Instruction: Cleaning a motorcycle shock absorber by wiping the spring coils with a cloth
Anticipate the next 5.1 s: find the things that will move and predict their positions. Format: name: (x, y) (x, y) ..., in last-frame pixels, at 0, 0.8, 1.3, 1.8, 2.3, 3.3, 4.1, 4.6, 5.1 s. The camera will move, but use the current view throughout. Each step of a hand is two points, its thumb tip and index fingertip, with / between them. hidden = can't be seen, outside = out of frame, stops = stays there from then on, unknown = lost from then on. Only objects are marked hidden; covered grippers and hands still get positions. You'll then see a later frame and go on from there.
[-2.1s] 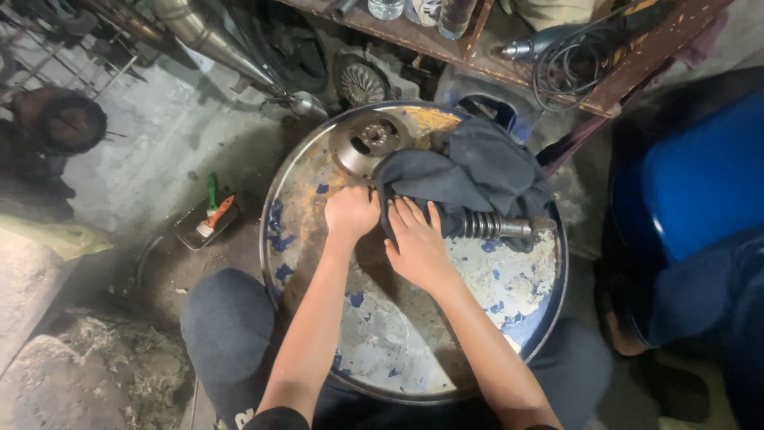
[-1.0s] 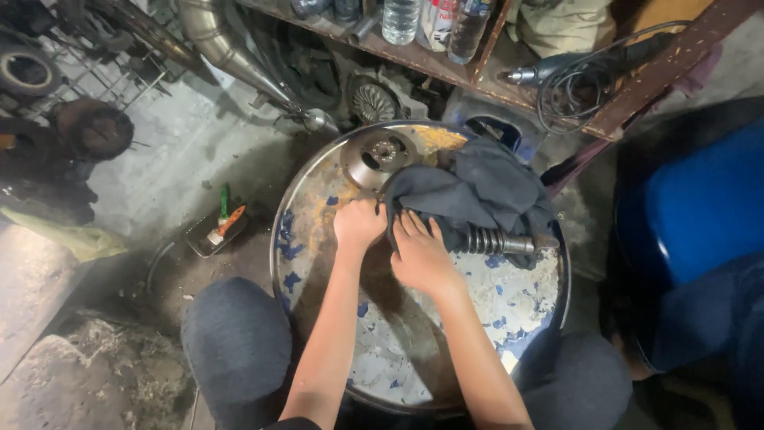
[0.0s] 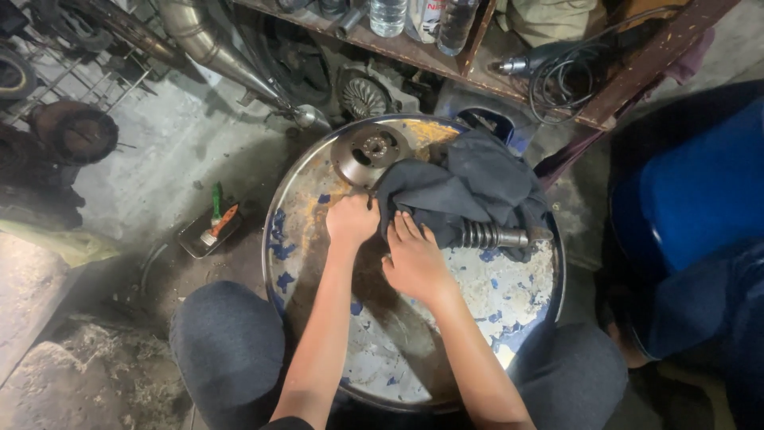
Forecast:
right hand: (385, 259)/(392, 227) (391, 269)/(391, 227) (405, 262)/(394, 220) (402, 270)/(397, 230) (396, 267)/(394, 231) (401, 265)/(391, 225) (415, 273)/(400, 228) (402, 273)/(397, 230) (403, 259)/(395, 217)

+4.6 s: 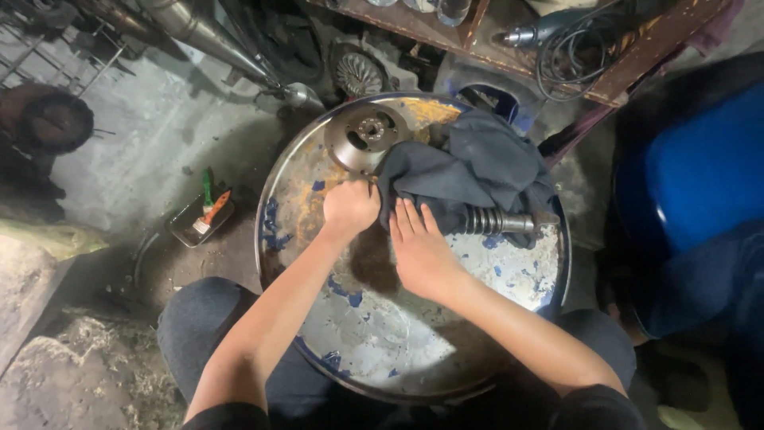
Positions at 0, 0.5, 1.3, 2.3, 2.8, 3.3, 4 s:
right hand: (401, 264)/(394, 219) (402, 250)/(392, 205) (396, 261)/(389, 219) (401, 247)/(394, 203) (396, 263)/(389, 219) (399, 253)/(390, 213) (406, 242)/(391, 207)

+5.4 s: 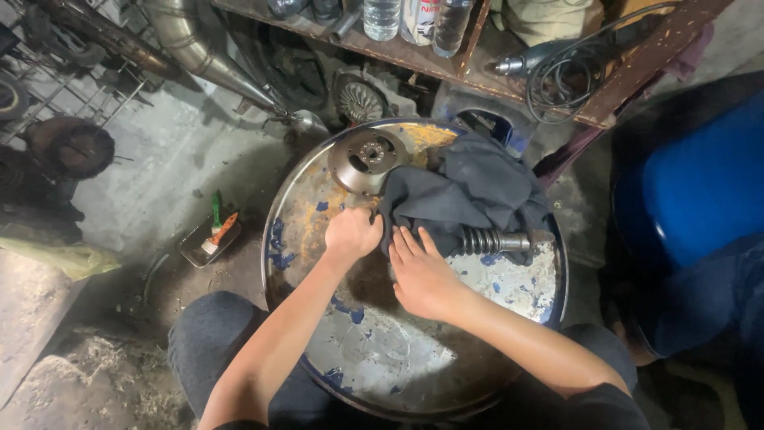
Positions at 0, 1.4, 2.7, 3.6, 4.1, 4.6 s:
right hand: (395, 285)/(393, 246) (395, 293)/(393, 250) (397, 284)/(392, 245) (403, 270)/(391, 230) (398, 280)/(388, 236) (397, 295)/(389, 249)

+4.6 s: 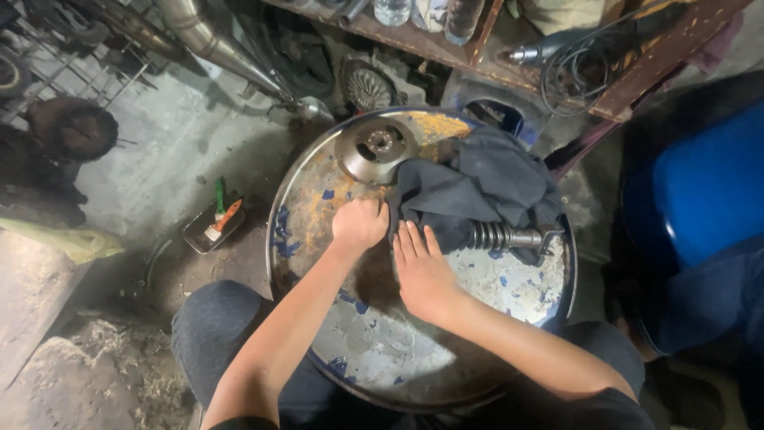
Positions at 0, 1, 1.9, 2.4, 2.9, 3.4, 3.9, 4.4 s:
right hand: (404, 287)/(396, 240) (407, 274)/(402, 224) (409, 274)/(402, 228) (408, 263)/(403, 217) (405, 284)/(403, 238) (409, 274)/(404, 230) stops

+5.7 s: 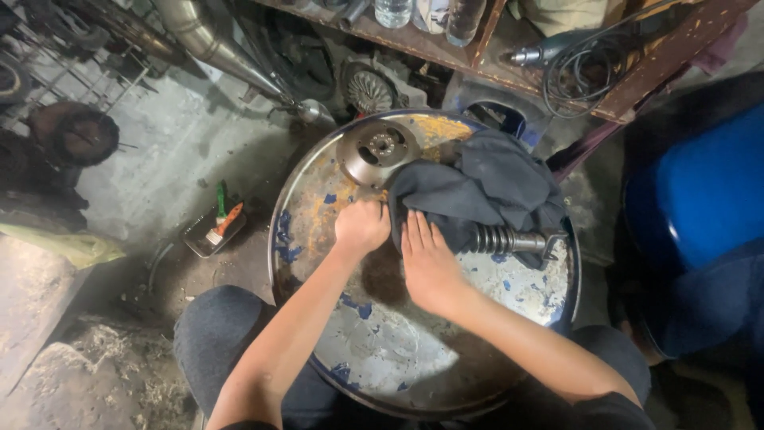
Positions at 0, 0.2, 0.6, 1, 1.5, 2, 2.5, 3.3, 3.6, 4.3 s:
left hand: (390, 211)/(377, 224) (387, 210)/(378, 226) (387, 210)/(377, 225) (400, 202)/(373, 224) (403, 204)/(376, 225) (404, 203)/(375, 225) (401, 203)/(376, 227) stops

